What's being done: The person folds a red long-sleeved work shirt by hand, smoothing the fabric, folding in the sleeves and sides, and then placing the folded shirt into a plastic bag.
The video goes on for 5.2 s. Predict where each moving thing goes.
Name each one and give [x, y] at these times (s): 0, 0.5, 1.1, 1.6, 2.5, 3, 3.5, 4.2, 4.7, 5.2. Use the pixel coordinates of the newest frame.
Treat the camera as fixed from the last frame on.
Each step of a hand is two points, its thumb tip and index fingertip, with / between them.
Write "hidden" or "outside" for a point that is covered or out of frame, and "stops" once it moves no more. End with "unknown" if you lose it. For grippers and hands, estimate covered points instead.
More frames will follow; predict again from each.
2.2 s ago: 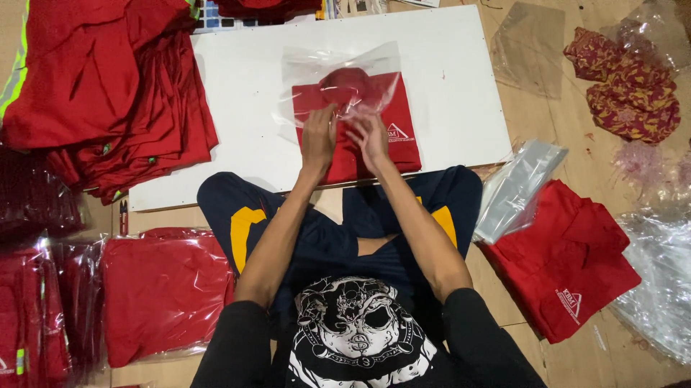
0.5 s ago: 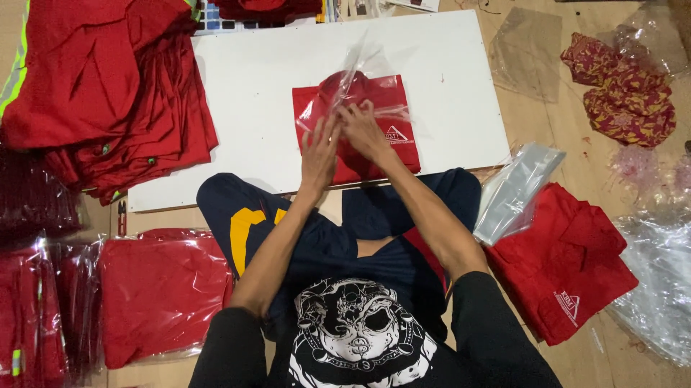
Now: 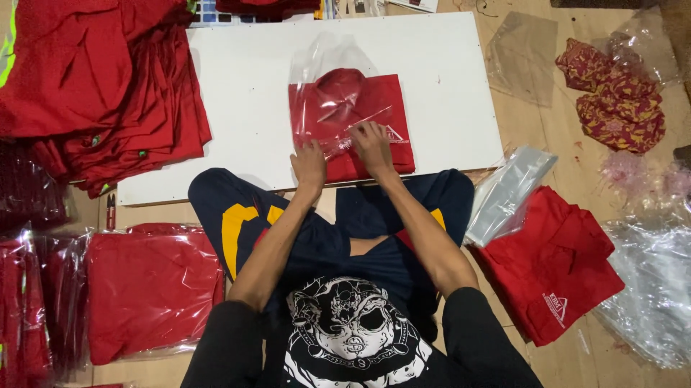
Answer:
clear plastic bag: [339, 99] [338, 109] [349, 111] [356, 105] [376, 116] [366, 126] [389, 136] [360, 143] [337, 127] [296, 103]
left hand: [328, 157]/[312, 142] [342, 135]/[344, 130] [353, 124]/[354, 113] [379, 143]/[385, 126] [413, 170]/[420, 158] [412, 174]/[421, 162] [324, 99]/[331, 107] [287, 120]/[286, 113] [258, 94]/[260, 98] [216, 85]/[219, 92]
right hand: [352, 139]/[349, 132] [346, 156]/[342, 149] [354, 146]/[357, 130] [346, 113]/[343, 95] [339, 103]/[356, 85] [324, 106]/[332, 76] [330, 117]/[341, 64] [348, 103]/[358, 84] [326, 120]/[332, 85] [333, 127]/[336, 99]

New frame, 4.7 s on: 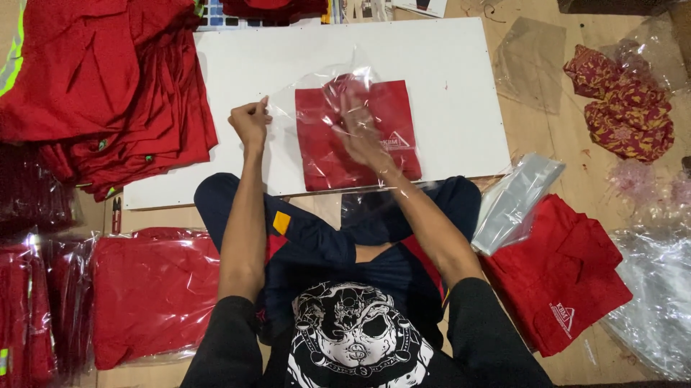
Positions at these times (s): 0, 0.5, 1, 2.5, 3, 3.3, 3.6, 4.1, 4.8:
folded red work shirt: [356, 134] [356, 134] [356, 134] [380, 134] [389, 139] [391, 137] [392, 137] [394, 125] [393, 130]
clear plastic bag: [343, 135] [303, 110] [292, 105] [253, 87] [257, 100] stops
left hand: [265, 100]/[267, 104] [223, 90]/[226, 97] [335, 161]/[313, 97] [245, 140]/[239, 106] [348, 157]/[326, 160] [350, 149]/[342, 148] [364, 151]/[347, 128] [398, 164]/[386, 116] [284, 170]/[303, 133]
right hand: [332, 127]/[339, 92] [339, 134]/[343, 106] [304, 152]/[312, 122] [423, 138]/[435, 138] [429, 140]/[446, 139] [427, 141]/[441, 137] [421, 139]/[427, 112] [388, 116]/[397, 126] [392, 138]/[400, 130]

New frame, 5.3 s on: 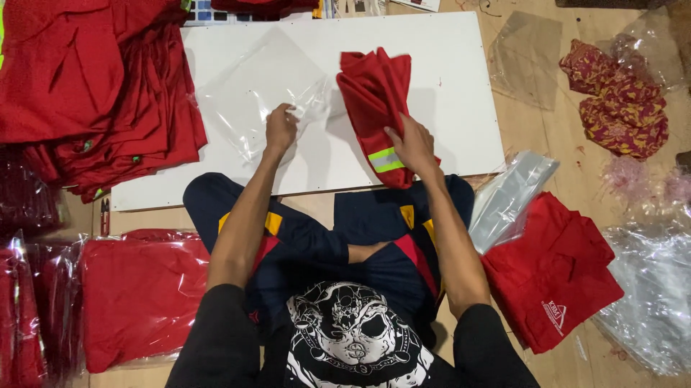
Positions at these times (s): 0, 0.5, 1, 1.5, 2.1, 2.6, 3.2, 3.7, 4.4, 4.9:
folded red work shirt: [381, 116] [363, 124] [368, 124] [355, 143] [360, 138] [362, 131] [353, 136] [345, 137] [349, 142] [350, 148]
clear plastic bag: [265, 99] [278, 98] [281, 92] [280, 100] [293, 99] [311, 85] [286, 109] [295, 114] [312, 85] [312, 87]
left hand: [293, 122]/[295, 108] [314, 113]/[305, 89] [310, 105]/[310, 85] [328, 90]/[325, 80] [341, 103]/[340, 89] [344, 115]/[348, 103] [337, 106]/[336, 102] [361, 134]/[370, 121] [319, 146]/[302, 136] [309, 131]/[306, 128]
right hand: [386, 130]/[392, 120] [389, 147]/[377, 136] [397, 148]/[380, 137] [379, 147]/[366, 149] [373, 157]/[361, 139] [369, 154]/[362, 138] [365, 159]/[354, 137] [362, 163]/[355, 146] [370, 157]/[360, 146] [364, 161]/[358, 151]

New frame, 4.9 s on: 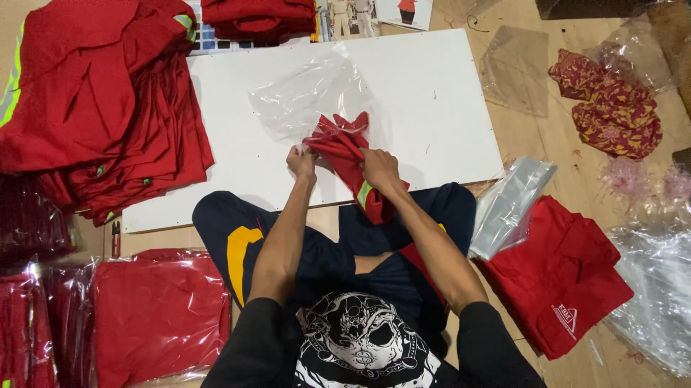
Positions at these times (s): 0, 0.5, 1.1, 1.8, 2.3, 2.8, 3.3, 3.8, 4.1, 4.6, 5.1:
folded red work shirt: [352, 160] [353, 145] [358, 149] [347, 154] [351, 149] [348, 142] [343, 140] [344, 140] [343, 142] [352, 152] [347, 155]
clear plastic bag: [313, 103] [315, 120] [324, 121] [304, 131] [324, 125] [328, 132] [330, 124] [331, 125] [328, 128] [337, 133] [336, 138]
left hand: [312, 146]/[308, 143] [332, 173]/[332, 167] [331, 159]/[329, 151] [374, 130]/[374, 130] [316, 149]/[309, 139] [343, 160]/[351, 167] [359, 162]/[350, 128] [338, 165]/[334, 167] [304, 154]/[309, 156] [310, 155]/[298, 160] [305, 151]/[288, 146]
right hand: [366, 171]/[360, 162] [366, 163]/[358, 146] [370, 165]/[363, 149] [357, 169]/[357, 169] [351, 166]/[347, 138] [353, 147]/[355, 145] [346, 150]/[345, 146] [337, 151]/[350, 130] [329, 156]/[350, 127] [338, 161]/[342, 142] [324, 169]/[331, 148]

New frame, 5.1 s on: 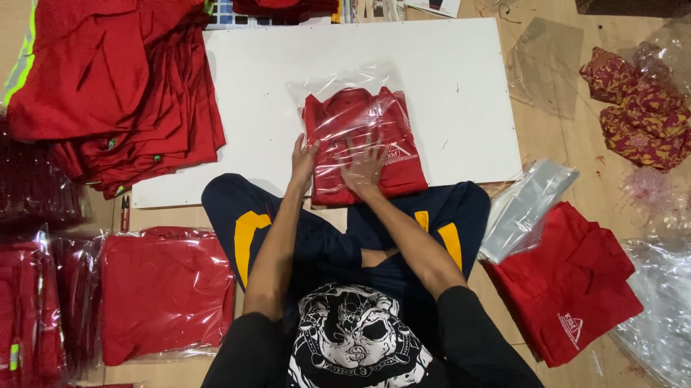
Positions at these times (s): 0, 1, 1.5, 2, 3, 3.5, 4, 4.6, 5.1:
folded red work shirt: [363, 145] [354, 145] [354, 146] [358, 147] [359, 143] [356, 146] [353, 146] [351, 137] [354, 136]
left hand: [321, 139]/[303, 132] [321, 143]/[295, 137] [325, 145]/[298, 135] [323, 153]/[302, 142] [328, 157]/[304, 137] [325, 149]/[302, 138] [323, 156]/[297, 142] [327, 145]/[296, 126] [329, 148]/[297, 127]
right hand: [338, 159]/[347, 137] [313, 154]/[306, 127] [308, 162]/[300, 134] [362, 123]/[383, 107] [345, 131]/[346, 112] [302, 148]/[300, 123] [298, 139]/[286, 129] [334, 162]/[346, 141] [357, 146]/[379, 129]

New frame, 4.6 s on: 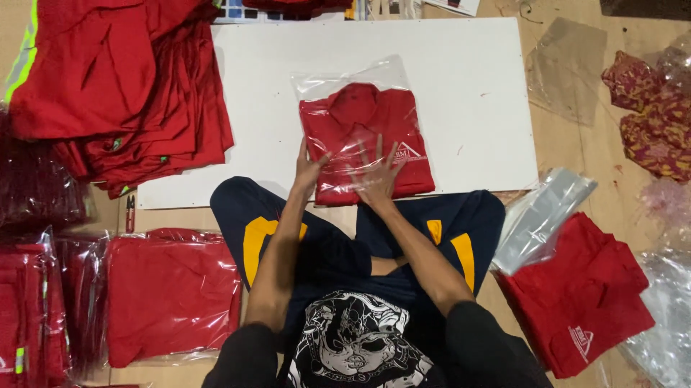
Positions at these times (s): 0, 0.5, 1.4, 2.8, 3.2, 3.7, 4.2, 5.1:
folded red work shirt: [365, 143] [367, 143] [379, 144] [373, 140] [372, 142] [371, 136] [355, 131] [361, 119]
clear plastic bag: [360, 125] [359, 124] [369, 129] [366, 124] [366, 126] [366, 120] [352, 116] [359, 106]
left hand: [340, 152]/[309, 131] [342, 155]/[309, 132] [361, 165]/[318, 152] [334, 159]/[321, 140] [326, 154]/[318, 139] [341, 155]/[315, 132] [317, 145]/[293, 139] [315, 147]/[313, 141]
right hand: [346, 167]/[358, 146] [370, 152]/[393, 134] [385, 130]/[409, 120] [339, 172]/[336, 154] [324, 180]/[322, 161] [362, 171]/[375, 146] [417, 166]/[415, 164] [415, 144]/[415, 145]

